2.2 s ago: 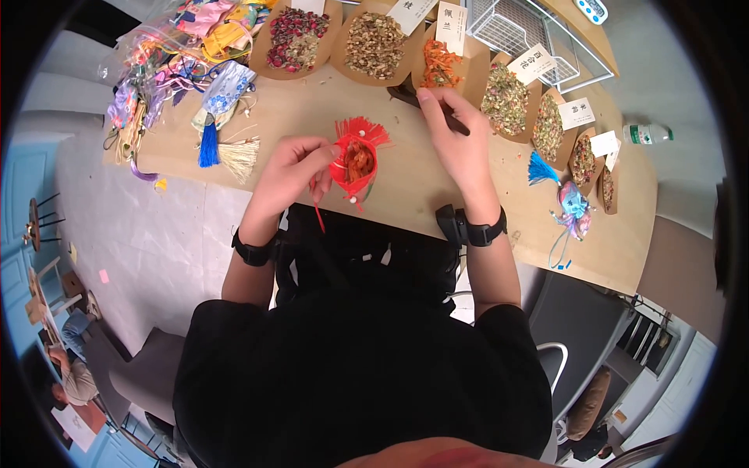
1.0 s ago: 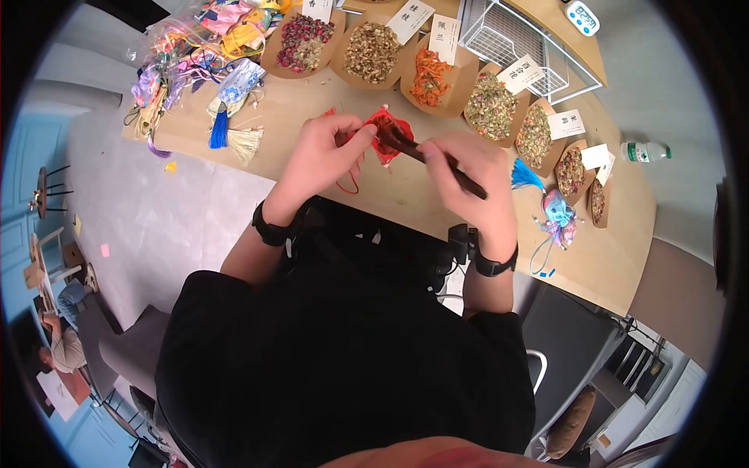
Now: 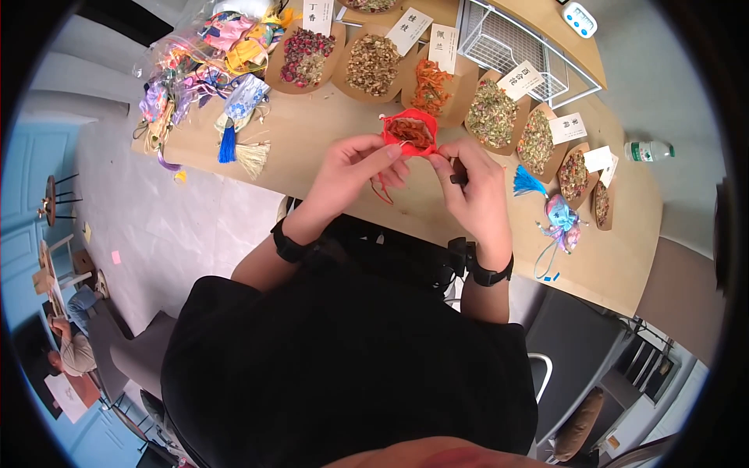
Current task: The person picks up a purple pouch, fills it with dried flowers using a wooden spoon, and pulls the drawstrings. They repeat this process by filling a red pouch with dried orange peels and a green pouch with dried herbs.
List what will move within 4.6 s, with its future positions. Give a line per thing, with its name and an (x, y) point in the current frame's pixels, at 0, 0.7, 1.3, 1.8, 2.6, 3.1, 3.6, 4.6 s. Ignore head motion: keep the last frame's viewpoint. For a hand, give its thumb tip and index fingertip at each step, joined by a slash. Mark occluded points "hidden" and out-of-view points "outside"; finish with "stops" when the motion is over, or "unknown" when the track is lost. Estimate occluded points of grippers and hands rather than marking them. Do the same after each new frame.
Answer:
red drawstring pouch with tassel: (411, 133) (415, 157) (430, 171) (461, 190) (542, 217) (548, 222) stops
blue and white pouch with tassel: (245, 99) (245, 99) (245, 99) (245, 99) (245, 99) (246, 96) (236, 83) (411, 135)
dark wooden spoon: (459, 173) (481, 188) (530, 186) (557, 199) (518, 182) (496, 173) (512, 192) (475, 169)
left hand: (391, 144)/(402, 157) (393, 150)/(406, 134) (417, 168)/(410, 157) (427, 199)/(416, 190) (375, 171)/(380, 156) (244, 123)/(237, 113) (224, 97)/(222, 96) (383, 106)/(386, 91)
right hand: (435, 162)/(442, 156) (461, 187)/(462, 177) (507, 175)/(512, 165) (547, 193)/(553, 184) (589, 208)/(587, 210) (479, 165)/(480, 164) (497, 181)/(496, 181) (441, 157)/(450, 151)

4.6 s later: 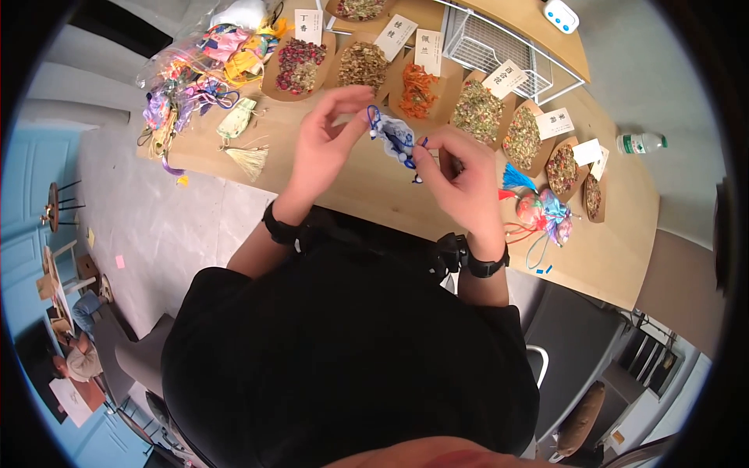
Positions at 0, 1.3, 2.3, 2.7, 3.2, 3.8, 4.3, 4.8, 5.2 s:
blue and white pouch with tassel: (396, 137) (412, 162) (399, 162) (451, 154) (467, 147) (473, 138) (467, 142) (469, 148) (473, 142)
dark wooden spoon: (449, 165) (446, 180) (530, 138) (516, 129) (515, 135) (531, 149) (539, 141) (511, 134) (525, 135)
left hand: (365, 112)/(368, 98) (394, 160)/(397, 155) (384, 156)/(384, 150) (444, 142)/(440, 137) (462, 135)/(459, 135) (467, 127)/(466, 126) (460, 132)/(459, 131) stops
right hand: (418, 156)/(426, 150) (436, 174)/(441, 178) (545, 127)/(533, 138) (515, 118)/(515, 125) (514, 127)/(511, 126) (537, 145)/(533, 142) (548, 131)/(537, 135) (514, 124)/(509, 128) (531, 127)/(522, 128)

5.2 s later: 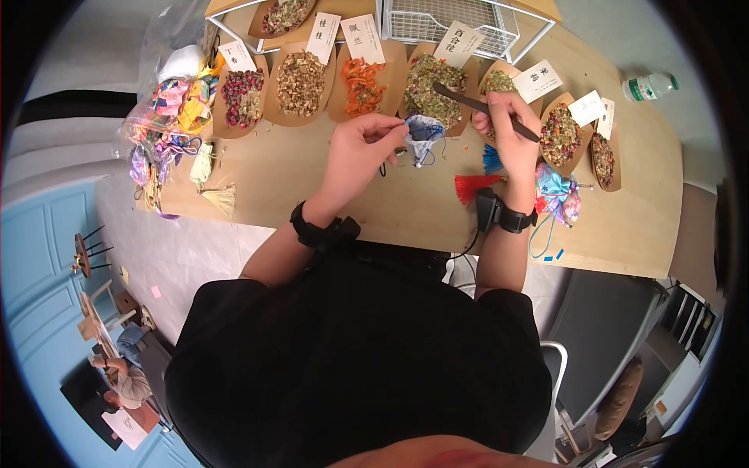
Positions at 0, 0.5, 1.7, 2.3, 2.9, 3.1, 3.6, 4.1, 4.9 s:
dark wooden spoon: (486, 109) (478, 132) (472, 109) (478, 121) (481, 101) (474, 108) (481, 104) (478, 128) (471, 112)
right hand: (491, 98)/(482, 100) (489, 114)/(479, 121) (469, 99)/(469, 100) (488, 108)/(472, 112) (478, 88)/(475, 96) (467, 97)/(467, 99) (483, 97)/(476, 97) (488, 111)/(474, 116) (466, 103)/(465, 103)

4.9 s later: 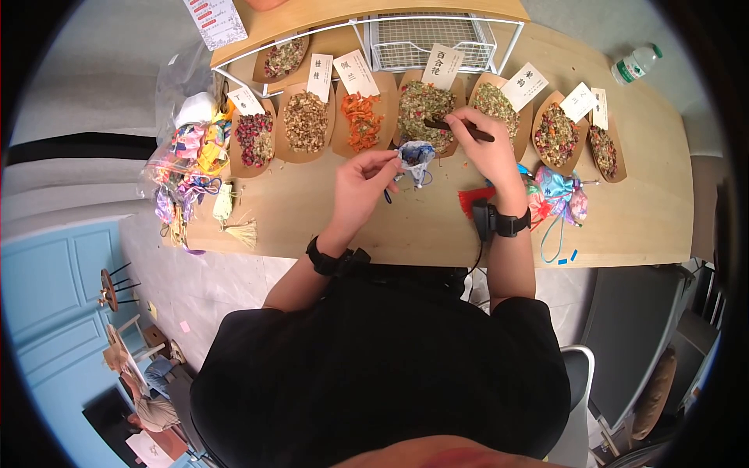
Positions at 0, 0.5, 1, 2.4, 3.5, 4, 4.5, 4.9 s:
dark wooden spoon: (459, 129) (468, 127) (474, 120) (473, 121) (478, 129) (461, 125) (466, 121) (464, 139)
right hand: (452, 121)/(452, 121) (463, 117)/(463, 117) (473, 112)/(471, 115) (470, 109)/(468, 119) (479, 113)/(470, 120) (456, 116)/(456, 119) (465, 113)/(460, 115) (466, 125)/(457, 133)

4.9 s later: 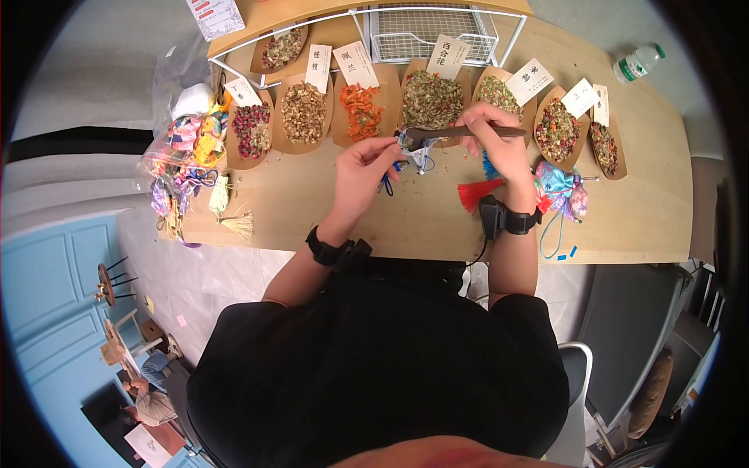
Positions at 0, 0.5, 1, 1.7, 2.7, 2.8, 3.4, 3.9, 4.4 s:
dark wooden spoon: (466, 131) (471, 116) (461, 118) (471, 123) (484, 110) (484, 109) (463, 121) (474, 125) (475, 114)
right hand: (468, 117)/(459, 125) (469, 105)/(466, 112) (458, 106)/(457, 114) (477, 109)/(469, 118) (484, 98)/(479, 104) (484, 96)/(480, 104) (459, 115)/(457, 108) (473, 116)/(469, 111) (469, 110)/(468, 109)

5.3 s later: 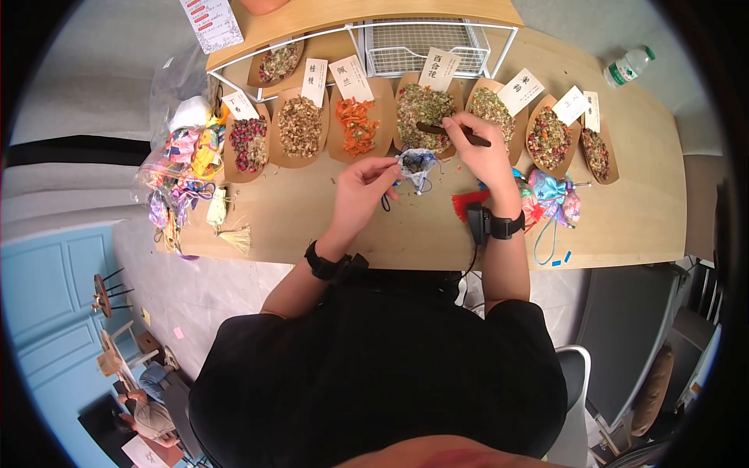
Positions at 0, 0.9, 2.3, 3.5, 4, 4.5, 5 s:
dark wooden spoon: (454, 133) (470, 128) (466, 134) (480, 127) (458, 133) (470, 133) (482, 127)
right hand: (449, 124)/(450, 127) (472, 116)/(463, 118) (462, 126)/(469, 141) (477, 116)/(480, 131) (452, 126)/(461, 137) (467, 126)/(470, 144) (479, 118)/(477, 135)

